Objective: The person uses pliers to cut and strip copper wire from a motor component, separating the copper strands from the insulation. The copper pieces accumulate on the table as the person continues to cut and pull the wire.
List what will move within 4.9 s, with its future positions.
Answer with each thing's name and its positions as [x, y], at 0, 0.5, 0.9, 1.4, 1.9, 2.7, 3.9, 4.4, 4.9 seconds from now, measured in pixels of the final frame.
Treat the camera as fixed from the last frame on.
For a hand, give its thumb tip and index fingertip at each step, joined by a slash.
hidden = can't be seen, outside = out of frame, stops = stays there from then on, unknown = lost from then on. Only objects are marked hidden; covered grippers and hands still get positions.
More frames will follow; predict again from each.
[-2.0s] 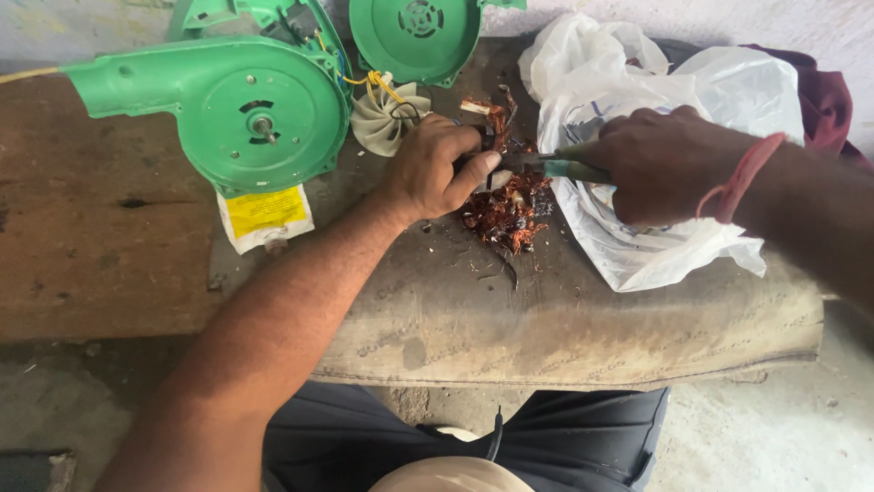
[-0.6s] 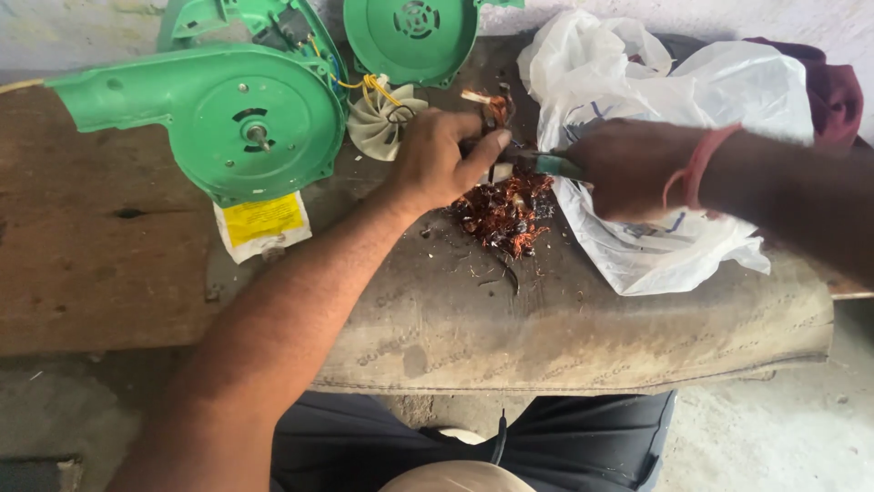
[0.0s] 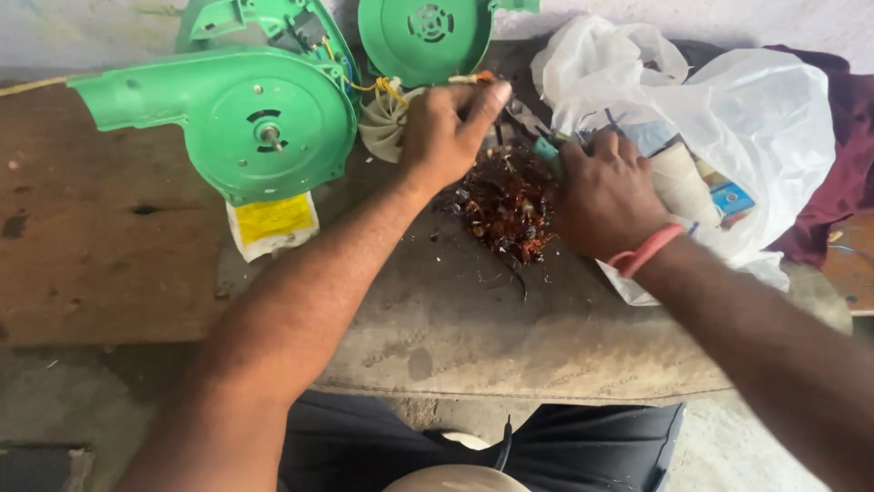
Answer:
green-handled cutting pliers: [544, 145] [567, 169] [574, 171] [591, 216] stops
motor stator with copper windings: [492, 128] [489, 139] [483, 148] [474, 137] [486, 143] [473, 127] [472, 127] [467, 133] [463, 131]
left hand: [503, 90]/[499, 104] [488, 102]/[469, 143] [478, 107]/[462, 144] [466, 93]/[456, 135] [497, 112]/[481, 143] [455, 91]/[480, 113] [447, 81]/[453, 69] [443, 117]/[449, 109] [472, 117]/[443, 118]
right hand: [554, 191]/[565, 152] [576, 213]/[584, 183] [554, 190]/[577, 174] [495, 130]/[504, 118] [517, 131]/[510, 106] [465, 166]/[488, 125] [478, 153]/[507, 139] [480, 151]/[509, 144] [478, 153]/[496, 137]

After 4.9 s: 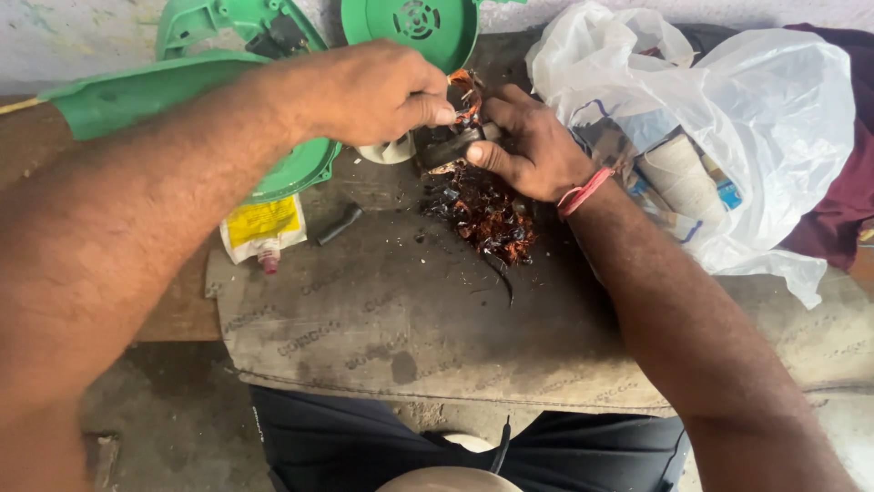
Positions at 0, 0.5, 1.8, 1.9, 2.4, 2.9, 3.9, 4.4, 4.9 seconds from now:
green-handled cutting pliers: [578, 221] [578, 221] [578, 221] [578, 221] [570, 209] [581, 173] [542, 172] [543, 183] [553, 173]
motor stator with copper windings: [448, 134] [451, 135] [475, 145] [479, 149] [470, 150] [465, 152] [472, 157] [478, 151] [485, 158]
left hand: [452, 119]/[426, 121] [449, 85]/[415, 116] [486, 120]/[460, 64] [480, 132]/[459, 71] [466, 127]/[444, 62] [469, 125]/[450, 64] [486, 152]/[462, 60] [500, 119]/[476, 76] [498, 136]/[476, 60]
right hand: [464, 156]/[489, 139] [461, 151]/[492, 141] [506, 162]/[514, 121] [522, 121]/[534, 98] [574, 236]/[592, 197] [604, 232]/[601, 239] [620, 194]/[575, 184] [566, 232]/[581, 217] [642, 202]/[594, 193]

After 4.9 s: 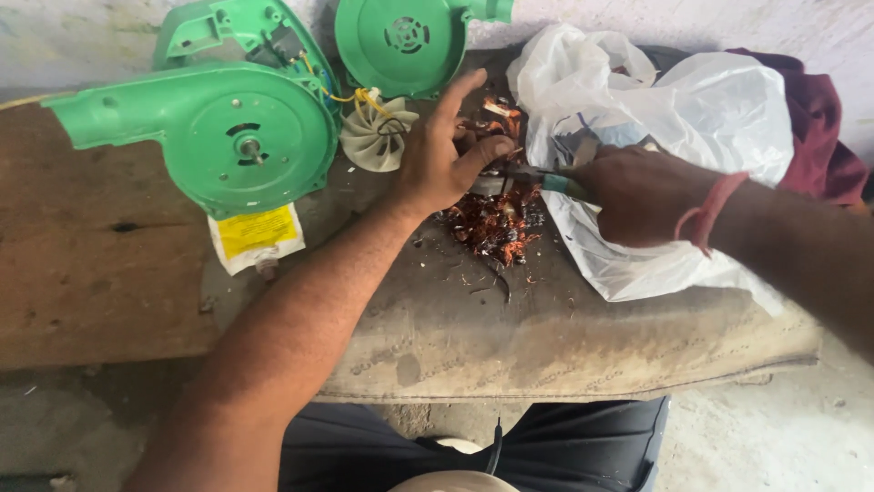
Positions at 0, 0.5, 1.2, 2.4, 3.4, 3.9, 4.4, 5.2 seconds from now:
green-handled cutting pliers: [554, 182] [552, 190] [551, 186] [553, 181] [619, 189] [528, 108] [521, 111] [528, 108]
motor stator with copper windings: [486, 167] [484, 163] [486, 169] [489, 162] [472, 150] [465, 152] [468, 150] [475, 144]
left hand: [503, 148]/[476, 76] [509, 136]/[485, 90] [513, 148]/[493, 92] [511, 138]/[500, 104] [467, 108]/[471, 103] [460, 112]/[454, 84] [476, 146]/[465, 99] [491, 162]/[475, 99]
right hand: [624, 207]/[578, 199] [570, 228]/[572, 218] [602, 215]/[577, 209] [584, 219]/[587, 212] [630, 230]/[628, 187] [494, 166]/[496, 124] [500, 158]/[494, 137] [508, 145]/[516, 143]

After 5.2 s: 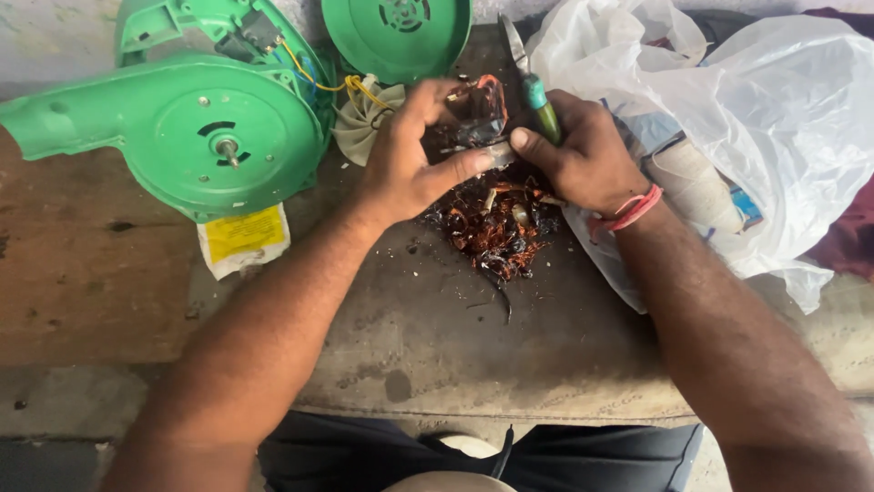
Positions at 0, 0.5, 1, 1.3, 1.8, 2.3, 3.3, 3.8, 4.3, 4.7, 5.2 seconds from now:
green-handled cutting pliers: [534, 93] [524, 102] [576, 176] [566, 180] [558, 179] [555, 183] [564, 182] [560, 190] [554, 188] [563, 179] [559, 191]
motor stator with copper windings: [474, 137] [475, 150] [477, 153] [481, 160] [483, 163] [486, 168] [486, 164] stops
left hand: [488, 160]/[468, 84] [473, 134]/[473, 140] [475, 140]/[467, 149] [484, 151]/[473, 146] [493, 158]/[479, 156] [497, 163]/[482, 164] [501, 148]/[494, 146] [507, 144]/[500, 145] [507, 128]/[482, 154] [506, 140]/[501, 144] [506, 132]/[505, 130]
right hand: [515, 137]/[527, 132] [502, 148]/[516, 137] [626, 216]/[598, 184] [621, 215]/[580, 184] [607, 219]/[566, 187] [597, 217]/[594, 221] [619, 220]/[594, 210] [564, 235]/[580, 223] [560, 229]/[580, 221] [628, 215]/[600, 209] [574, 236]/[585, 224]

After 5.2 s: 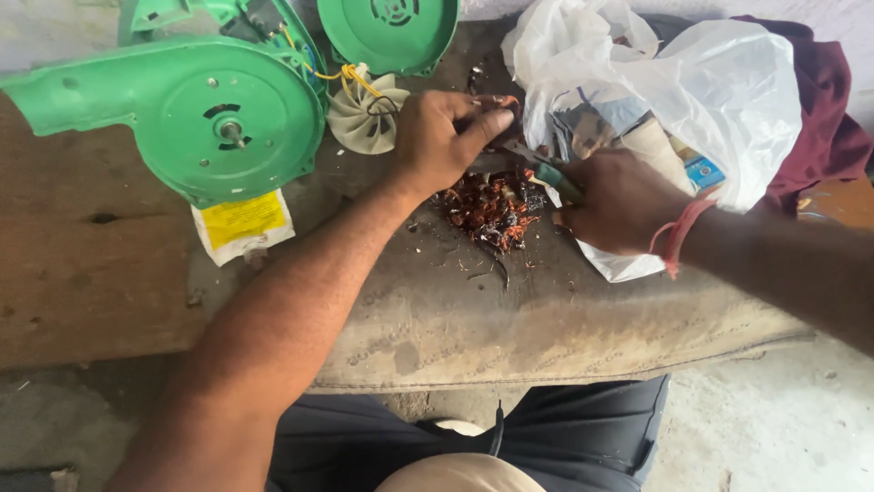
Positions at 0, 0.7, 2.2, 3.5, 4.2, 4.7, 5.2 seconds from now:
green-handled cutting pliers: [549, 174] [559, 165] [548, 163] [552, 163] [557, 165] [566, 142] [595, 154]
left hand: [508, 116]/[503, 116] [512, 124]/[511, 108] [507, 114]/[504, 110] [508, 130]/[503, 115] [515, 114]/[505, 114] [497, 98]/[481, 123] [494, 113]/[482, 130]
right hand: [564, 213]/[571, 203] [620, 194]/[592, 194] [557, 205]/[586, 204] [607, 192]/[587, 194] [583, 192]/[578, 160] [575, 185]/[569, 133] [610, 198]/[600, 187]

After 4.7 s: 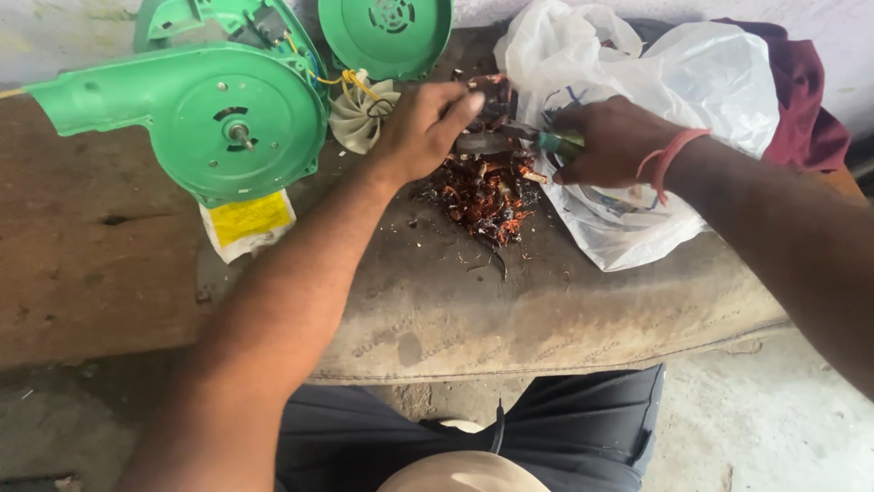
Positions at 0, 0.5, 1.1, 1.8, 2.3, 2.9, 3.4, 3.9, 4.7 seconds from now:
green-handled cutting pliers: [549, 141] [576, 151] [551, 168] [539, 172] [527, 158] [537, 150] [535, 161] [590, 148] [539, 71]
motor stator with copper windings: [481, 131] [476, 143] [476, 146] [481, 150] [475, 135] [478, 142] [471, 133] stops
bundle of burnt copper winding: hidden [491, 109] [493, 115] [496, 117] [490, 102] [507, 104] [530, 99] [516, 168] [501, 181]
left hand: [484, 99]/[470, 124] [482, 113]/[472, 131] [481, 109]/[481, 125] [486, 115]/[473, 141] [478, 106]/[475, 130] [483, 105]/[469, 134] [472, 101]/[454, 135] [472, 102]/[456, 135] [469, 95]/[468, 115]
right hand: [559, 180]/[552, 133] [591, 191]/[582, 181] [571, 209]/[581, 200] [571, 206]/[571, 201] [536, 194]/[544, 184] [579, 177]/[559, 159] [525, 205]/[547, 212] [619, 177]/[615, 146] [499, 105]/[503, 91]

